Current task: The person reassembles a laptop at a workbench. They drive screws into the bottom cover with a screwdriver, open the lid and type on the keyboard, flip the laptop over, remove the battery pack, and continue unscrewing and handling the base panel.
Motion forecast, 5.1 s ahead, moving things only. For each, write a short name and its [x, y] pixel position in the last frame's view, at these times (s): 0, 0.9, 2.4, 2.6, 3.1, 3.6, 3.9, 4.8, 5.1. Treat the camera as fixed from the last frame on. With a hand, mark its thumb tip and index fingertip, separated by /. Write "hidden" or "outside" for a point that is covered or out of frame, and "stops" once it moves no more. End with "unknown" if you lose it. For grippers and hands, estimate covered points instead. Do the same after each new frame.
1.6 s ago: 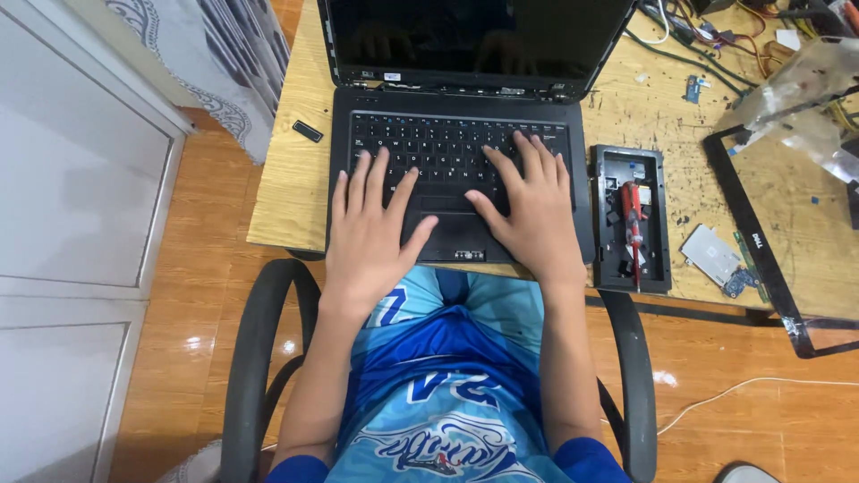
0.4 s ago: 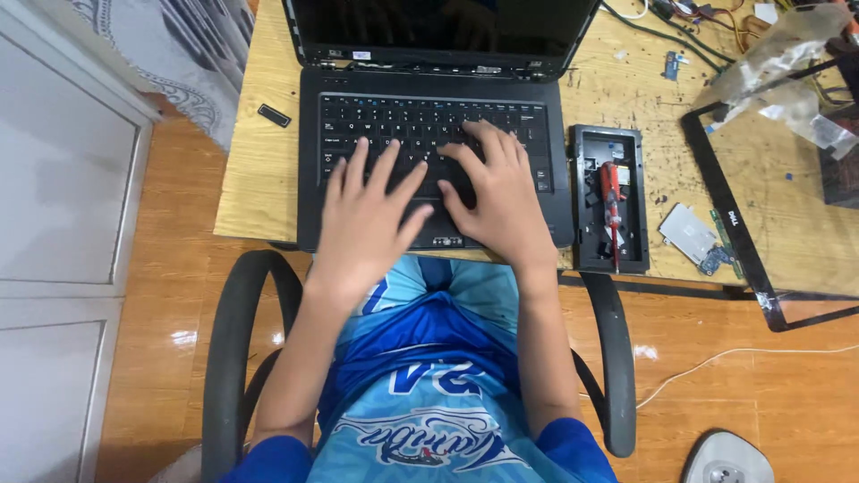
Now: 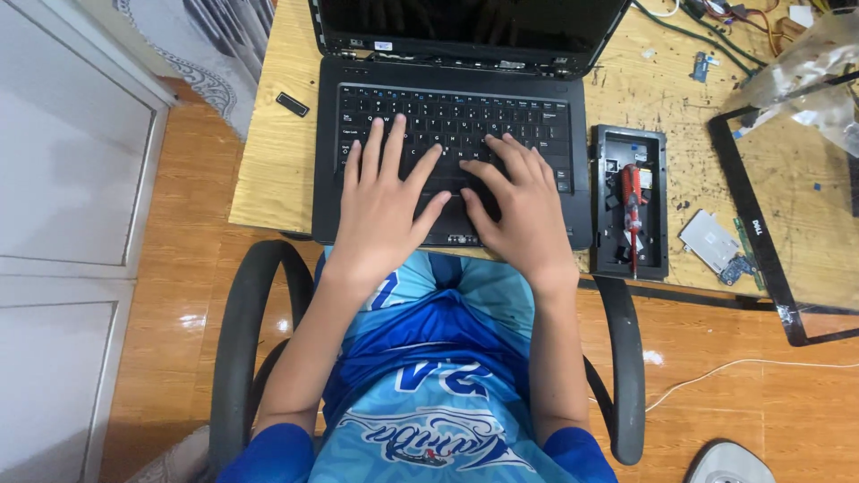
left hand: [445, 194]/[437, 147] [443, 186]/[420, 142] [432, 220]/[417, 175] [434, 219]/[417, 174] [444, 234]/[432, 187] [411, 193]/[399, 152] [401, 199]/[390, 159] [436, 240]/[436, 199] [437, 198]/[418, 146]
right hand: [468, 195]/[468, 164] [471, 188]/[476, 155] [489, 166]/[499, 131] [475, 184]/[480, 148] [439, 185]/[445, 144] [465, 203]/[471, 164] [460, 214]/[466, 176] [454, 185]/[459, 147] [452, 189]/[460, 149]

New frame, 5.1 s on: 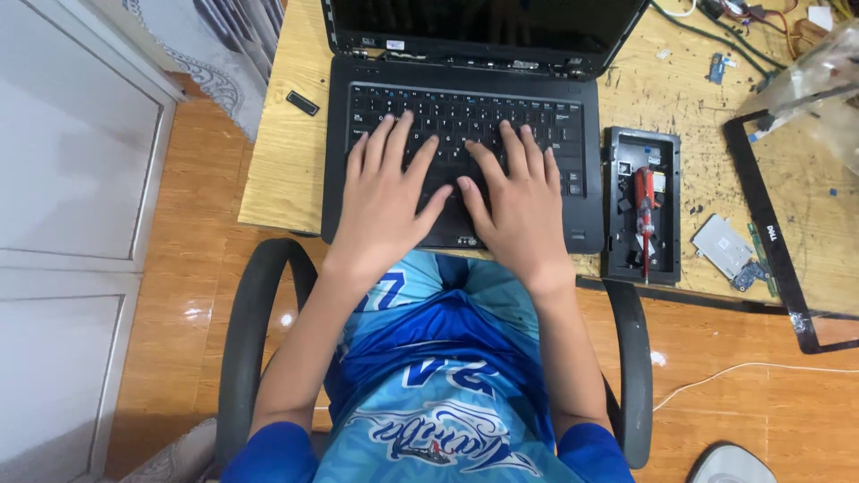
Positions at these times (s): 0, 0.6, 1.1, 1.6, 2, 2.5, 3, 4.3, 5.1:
left hand: [448, 190]/[430, 137] [421, 187]/[409, 123] [417, 190]/[393, 125] [406, 185]/[389, 132] [395, 184]/[386, 134] [407, 207]/[397, 159] [472, 192]/[463, 138] [440, 216]/[428, 164] [434, 172]/[426, 128]
right hand: [464, 181]/[473, 140] [459, 179]/[466, 140] [448, 194]/[456, 144] [442, 196]/[443, 150] [414, 211]/[431, 159] [443, 223]/[462, 168] [475, 188]/[484, 149] [462, 177]/[454, 145] [475, 179]/[473, 139]

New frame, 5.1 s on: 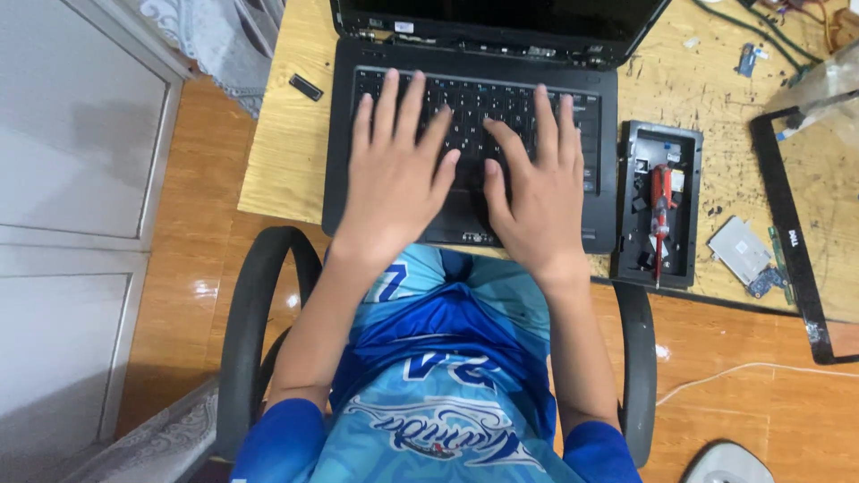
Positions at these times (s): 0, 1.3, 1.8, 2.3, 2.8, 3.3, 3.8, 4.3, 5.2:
left hand: [447, 158]/[441, 111] [420, 185]/[404, 124] [470, 234]/[460, 180] [466, 233]/[459, 179] [460, 208]/[444, 151] [459, 181]/[440, 123] [445, 157]/[432, 96] [443, 139]/[427, 95] [443, 174]/[416, 123]
right hand: [489, 168]/[489, 124] [472, 214]/[496, 161] [566, 179]/[589, 147] [598, 150]/[595, 125] [586, 182]/[589, 152] [597, 166]/[589, 145] [467, 145]/[468, 105] [473, 159]/[484, 116] [537, 194]/[543, 161]

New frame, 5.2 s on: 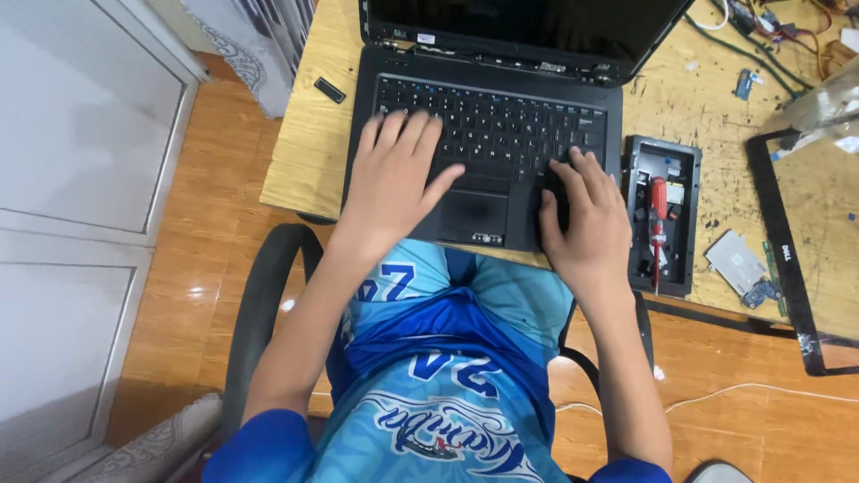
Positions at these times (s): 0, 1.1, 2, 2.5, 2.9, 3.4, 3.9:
left hand: [459, 170]/[435, 120] [447, 165]/[426, 52] [419, 144]/[435, 50] [434, 149]/[439, 50] [420, 145]/[439, 34] [423, 152]/[427, 37] [425, 146]/[429, 23]
right hand: [549, 194]/[555, 162] [481, 190]/[484, 144] [606, 194]/[615, 177] [496, 239]/[504, 200] [441, 261]/[471, 209] [430, 278]/[451, 237] [433, 268]/[454, 235]

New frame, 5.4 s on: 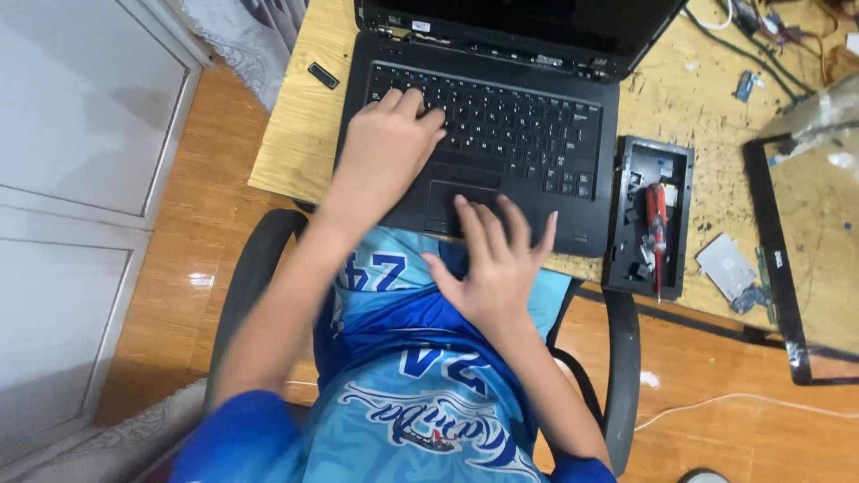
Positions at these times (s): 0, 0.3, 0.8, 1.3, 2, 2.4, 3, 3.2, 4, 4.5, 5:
left hand: [442, 132]/[437, 92] [434, 162]/[438, 123] [441, 171]/[430, 114] [417, 150]/[423, 75] [427, 141]/[433, 91] [430, 135]/[433, 78] [440, 138]/[455, 62] [431, 133]/[447, 61] [475, 131]/[463, 67] [448, 151]/[451, 114] [456, 159]/[462, 121]
right hand: [422, 245]/[455, 202] [411, 243]/[441, 200] [409, 252]/[439, 211] [419, 248]/[451, 205] [420, 241]/[448, 201] [401, 244]/[428, 201] [412, 257]/[445, 218] [419, 242]/[447, 205] [434, 241]/[468, 202] [485, 144]/[503, 103] [475, 138]/[484, 92]

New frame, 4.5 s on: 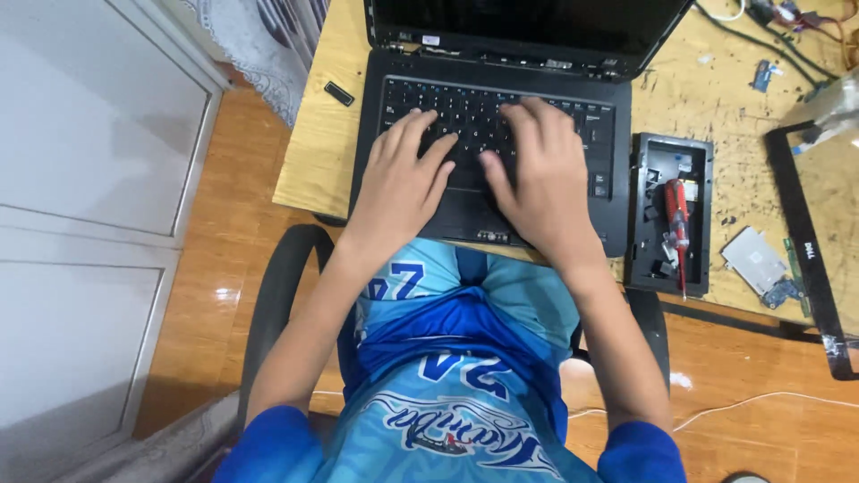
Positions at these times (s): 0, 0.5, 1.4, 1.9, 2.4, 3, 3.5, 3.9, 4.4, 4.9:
left hand: [451, 166]/[452, 131] [458, 174]/[463, 138] [461, 196]/[447, 133] [461, 202]/[444, 144] [455, 189]/[435, 121] [461, 188]/[458, 124] [472, 184]/[462, 119] [461, 184]/[455, 120] [460, 185]/[444, 129] [471, 170]/[456, 113]
right hand: [486, 159]/[501, 119] [477, 153]/[483, 109] [468, 163]/[468, 125] [501, 166]/[524, 121] [514, 167]/[531, 134] [467, 172]/[487, 107] [489, 177]/[487, 147] [483, 179]/[477, 141] [501, 176]/[496, 150] [505, 182]/[499, 153]

